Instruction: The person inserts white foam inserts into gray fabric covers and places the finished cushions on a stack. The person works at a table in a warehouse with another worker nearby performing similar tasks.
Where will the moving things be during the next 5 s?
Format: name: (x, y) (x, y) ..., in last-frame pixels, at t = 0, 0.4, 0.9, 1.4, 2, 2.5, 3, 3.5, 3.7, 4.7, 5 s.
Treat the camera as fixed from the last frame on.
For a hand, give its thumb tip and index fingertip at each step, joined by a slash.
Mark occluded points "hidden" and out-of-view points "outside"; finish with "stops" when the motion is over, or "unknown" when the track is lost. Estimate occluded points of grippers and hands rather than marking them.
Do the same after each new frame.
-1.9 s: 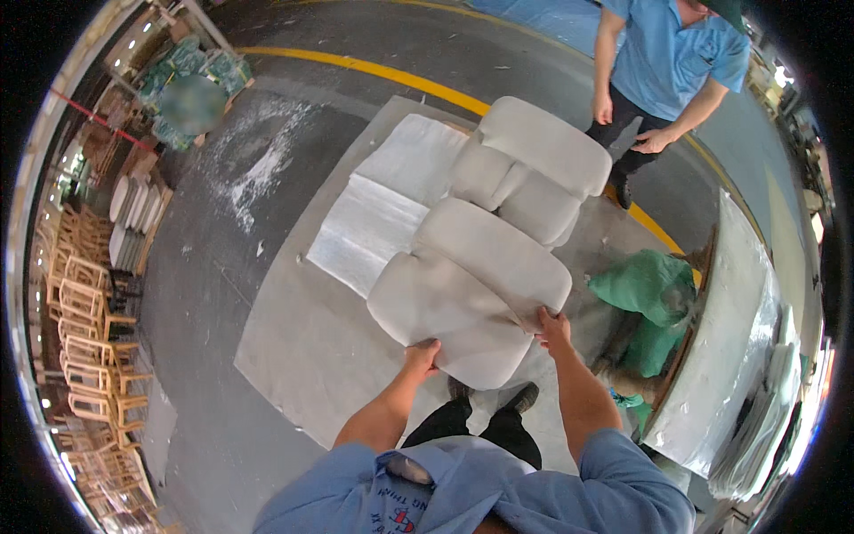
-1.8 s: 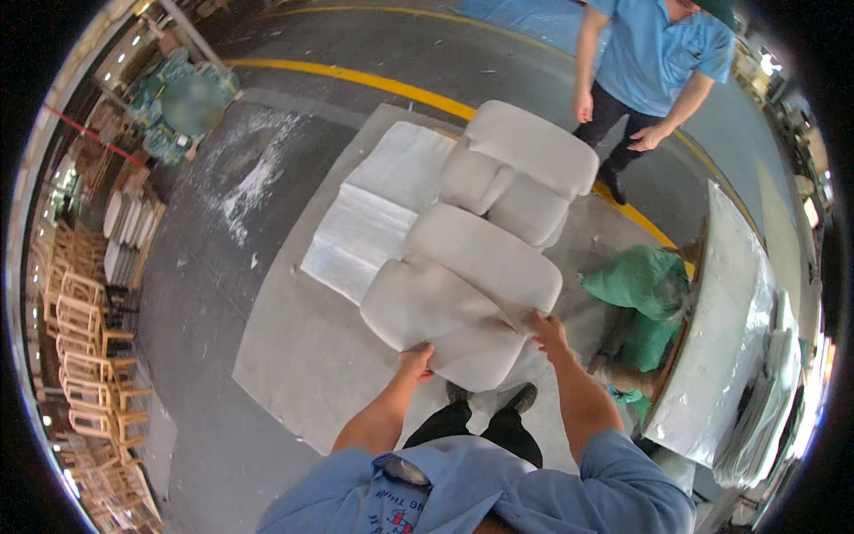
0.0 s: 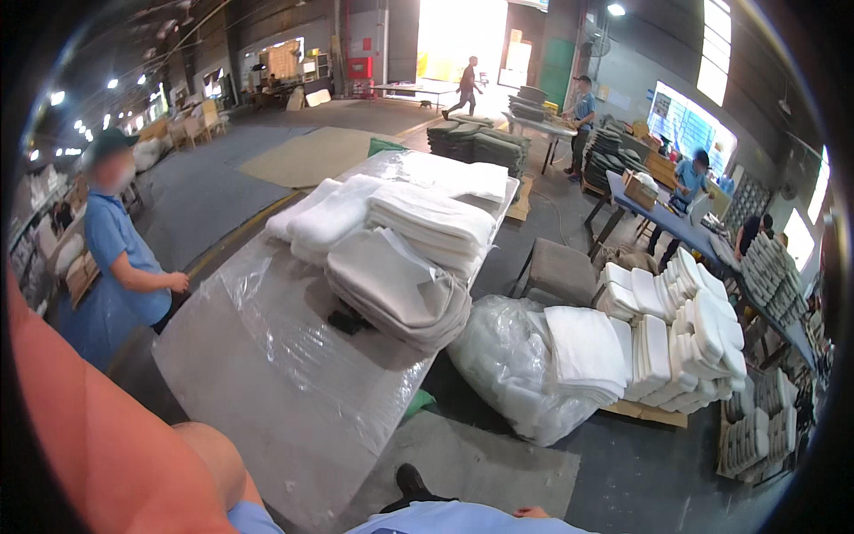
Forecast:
white foam insert: (434, 210) (434, 210) (434, 210) (428, 208) (429, 207) (361, 322) (333, 435) (336, 440) stops
right hand: (509, 510)/(509, 516) (496, 387)/(492, 391) (487, 234)/(487, 236) (478, 210)/(474, 221) (477, 222)/(472, 220) (433, 293)/(421, 287) (396, 400)/(385, 388) (417, 389)/(411, 399) (409, 402)/(407, 409) (414, 381)/(407, 395) (405, 389)/(397, 398)

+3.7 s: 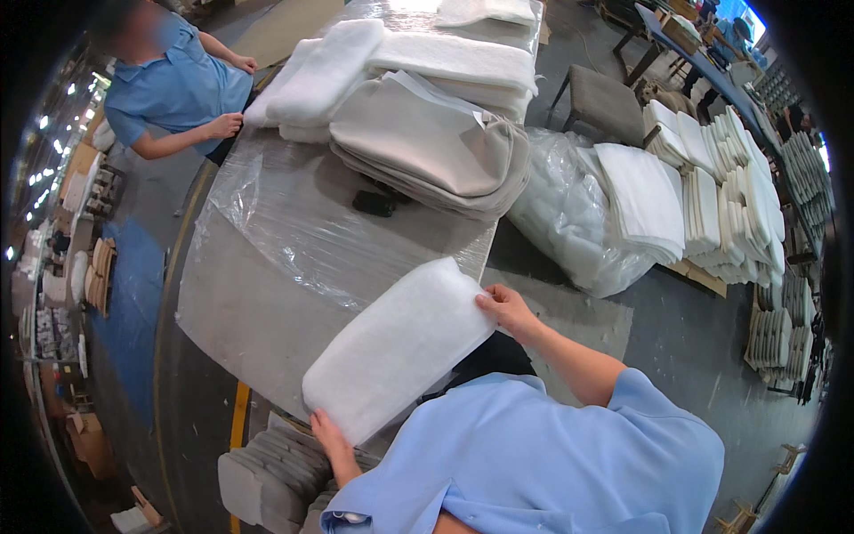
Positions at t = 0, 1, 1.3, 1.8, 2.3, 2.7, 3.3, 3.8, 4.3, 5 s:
left hand: (311, 406)/(314, 401) (304, 402)/(319, 396) (312, 391)/(333, 386) (305, 395)/(310, 395) (309, 396)/(316, 398) (347, 362)/(322, 347) (482, 317)/(476, 284) (481, 318)/(475, 285) unknown
right hand: (479, 292)/(476, 298) (480, 262)/(473, 278) (470, 273)/(461, 282) (472, 274)/(470, 289) (449, 272)/(452, 284) (484, 279)/(474, 299) (479, 291)/(470, 306) (470, 293)/(458, 301) (478, 300)/(467, 310) (479, 311)/(468, 322)

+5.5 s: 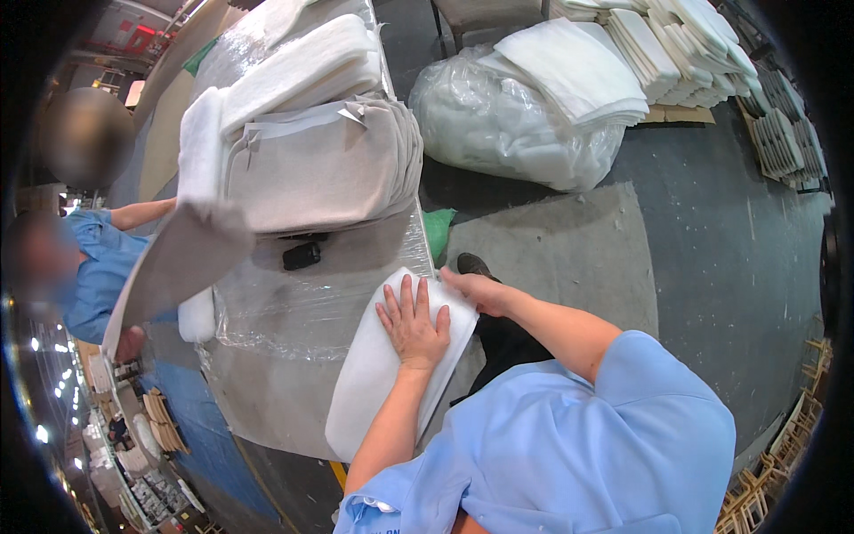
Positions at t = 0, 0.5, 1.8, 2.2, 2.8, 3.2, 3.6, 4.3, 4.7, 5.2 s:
white foam insert: (396, 367) (402, 366) (399, 364) (397, 377) (393, 385) (397, 379) (398, 375) (394, 376) (391, 383) (391, 383)
small white fiber scrap: hidden hidden (448, 249) (388, 272) (374, 250) (394, 244) (413, 252) (448, 267) (440, 354) (428, 455)
left hand: (446, 310)/(423, 281) (437, 291)/(424, 276) (367, 318)/(356, 304) (344, 446)/(347, 445) (336, 439)/(343, 429) (338, 433)/(354, 420) (370, 449)/(391, 432) (396, 464)/(412, 441) (459, 417)/(451, 396) (427, 448)/(416, 437)
right hand: (442, 272)/(437, 293) (437, 296)/(438, 306) (450, 247)/(452, 266) (387, 275)/(403, 276) (377, 252)/(392, 257) (390, 248)/(403, 255) (421, 261)/(424, 270) (452, 265)/(456, 282) (471, 383)/(462, 374) (435, 454)/(422, 457)

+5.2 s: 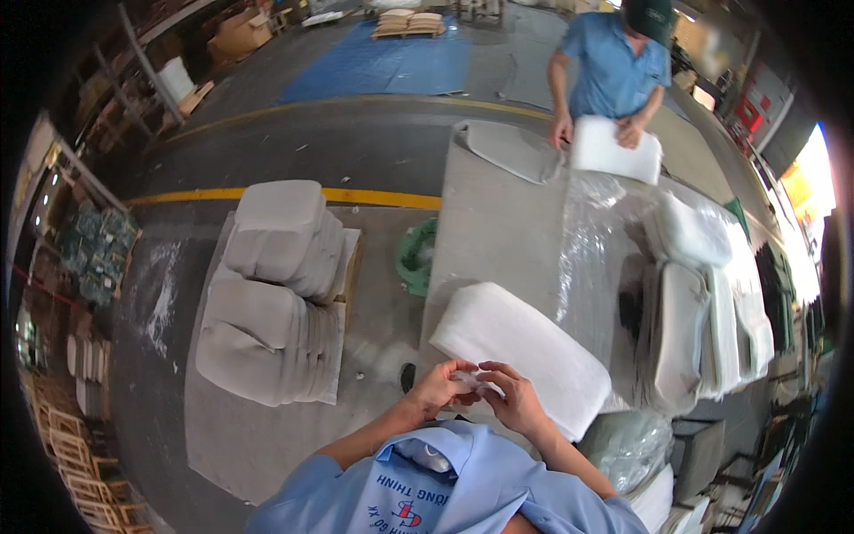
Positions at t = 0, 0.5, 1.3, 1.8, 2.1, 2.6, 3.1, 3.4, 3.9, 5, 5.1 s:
white foam insert: (523, 354) (523, 354) (520, 365) (523, 368) (526, 364) (525, 359) (540, 364) (566, 357) (555, 362) (553, 373) (553, 373)
gray fabric cover: (681, 331) (681, 331) (681, 331) (681, 331) (681, 331) (681, 331) (681, 331) (681, 331) (678, 328) (661, 264) (655, 263)
small white fiber scrap: (467, 382) (424, 297) hidden hidden hidden hidden hidden hidden hidden hidden hidden
left hand: (473, 382)/(478, 369) (420, 288)/(424, 290) (446, 253)/(452, 256) (448, 271)/(451, 275) (464, 302)/(468, 301) (463, 275)/(462, 287) (433, 313)/(443, 321) (539, 340)/(539, 314) (547, 381)/(562, 343) (599, 287)/(586, 263) (605, 274)/(592, 252)
right hand: (481, 396)/(481, 383) (442, 314)/(446, 292) (482, 342)/(502, 323) (482, 334)/(502, 316) (533, 345)/(551, 329) (609, 371)/(590, 374) (626, 373)/(614, 378) (622, 366)/(613, 367) (659, 316)/(669, 316) (713, 294)/(696, 286) (713, 297)/(695, 289)

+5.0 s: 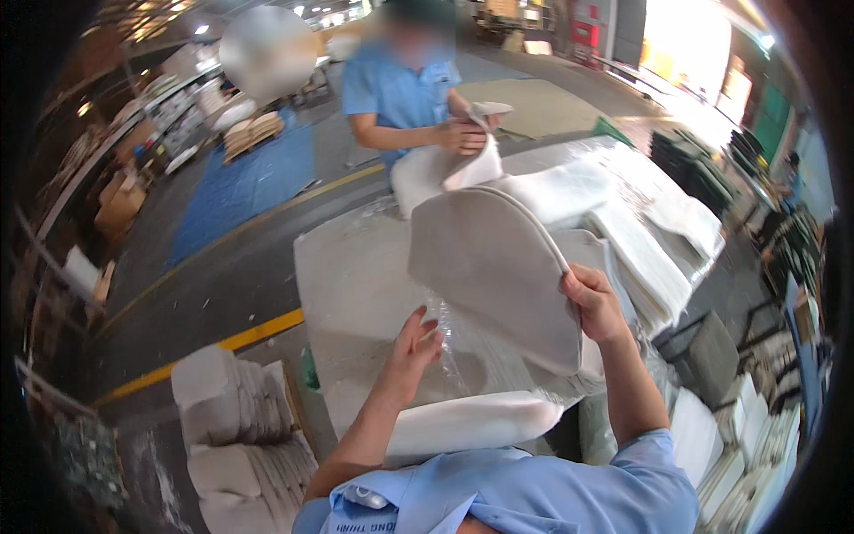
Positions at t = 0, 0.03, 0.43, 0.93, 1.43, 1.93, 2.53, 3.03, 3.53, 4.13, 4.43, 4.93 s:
gray fabric cover: (496, 274) (488, 279) (454, 321) (474, 317) (483, 348) (487, 355) (506, 334) (505, 392) (475, 372) (462, 385) (453, 384) (444, 381)
left hand: (433, 344)/(420, 322) (429, 331)/(418, 310) (407, 313)/(406, 302) (416, 345)/(418, 340) (435, 387)/(445, 379) (399, 362)/(453, 348) (398, 341)/(435, 329) (409, 407)/(435, 398) (387, 412)/(407, 417) (377, 415)/(398, 426) (373, 419)/(392, 427) (370, 428)/(386, 426)
right hand: (561, 273)/(539, 276) (561, 279)/(538, 281) (517, 310)/(500, 308) (530, 308)/(527, 311) (538, 323)/(537, 315) (543, 326)/(537, 315) (585, 323)/(588, 319) (445, 338)/(449, 348) (447, 360)/(449, 359) (410, 361)/(412, 355) (407, 373)/(408, 366) (405, 384)/(404, 376)

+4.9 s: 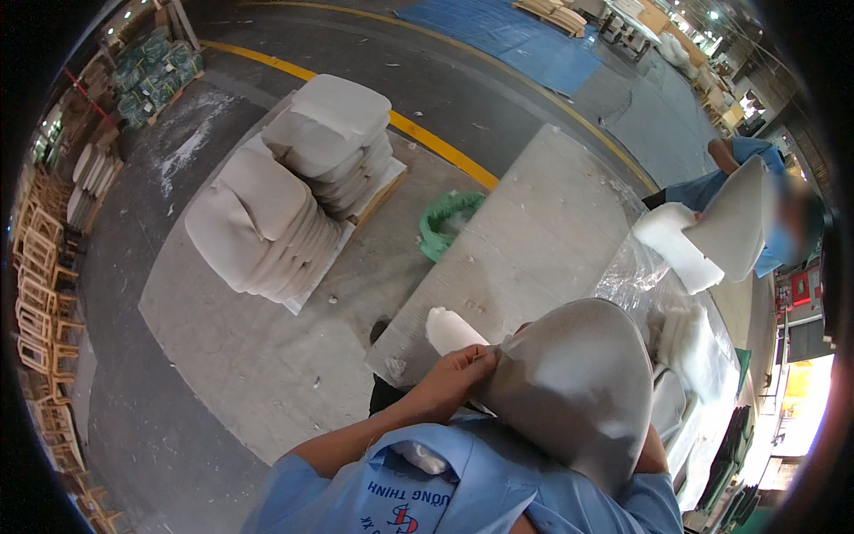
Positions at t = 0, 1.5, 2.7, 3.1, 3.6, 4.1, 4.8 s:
gray fabric cover: (571, 387) (502, 351) (521, 327) (431, 344) (469, 391) (468, 439) (412, 405)
left hand: (489, 348)/(498, 360) (430, 342)/(451, 315) (431, 305)/(430, 300) (377, 284)/(384, 281) (498, 305)/(513, 316) (528, 409)/(531, 417) (492, 441)/(506, 448)
right hand: (564, 362)/(555, 346) (577, 430)/(594, 381) (572, 457)/(588, 447) (455, 454)/(469, 443) (454, 449)/(473, 448) (415, 457)/(429, 459) (465, 427)/(435, 398)

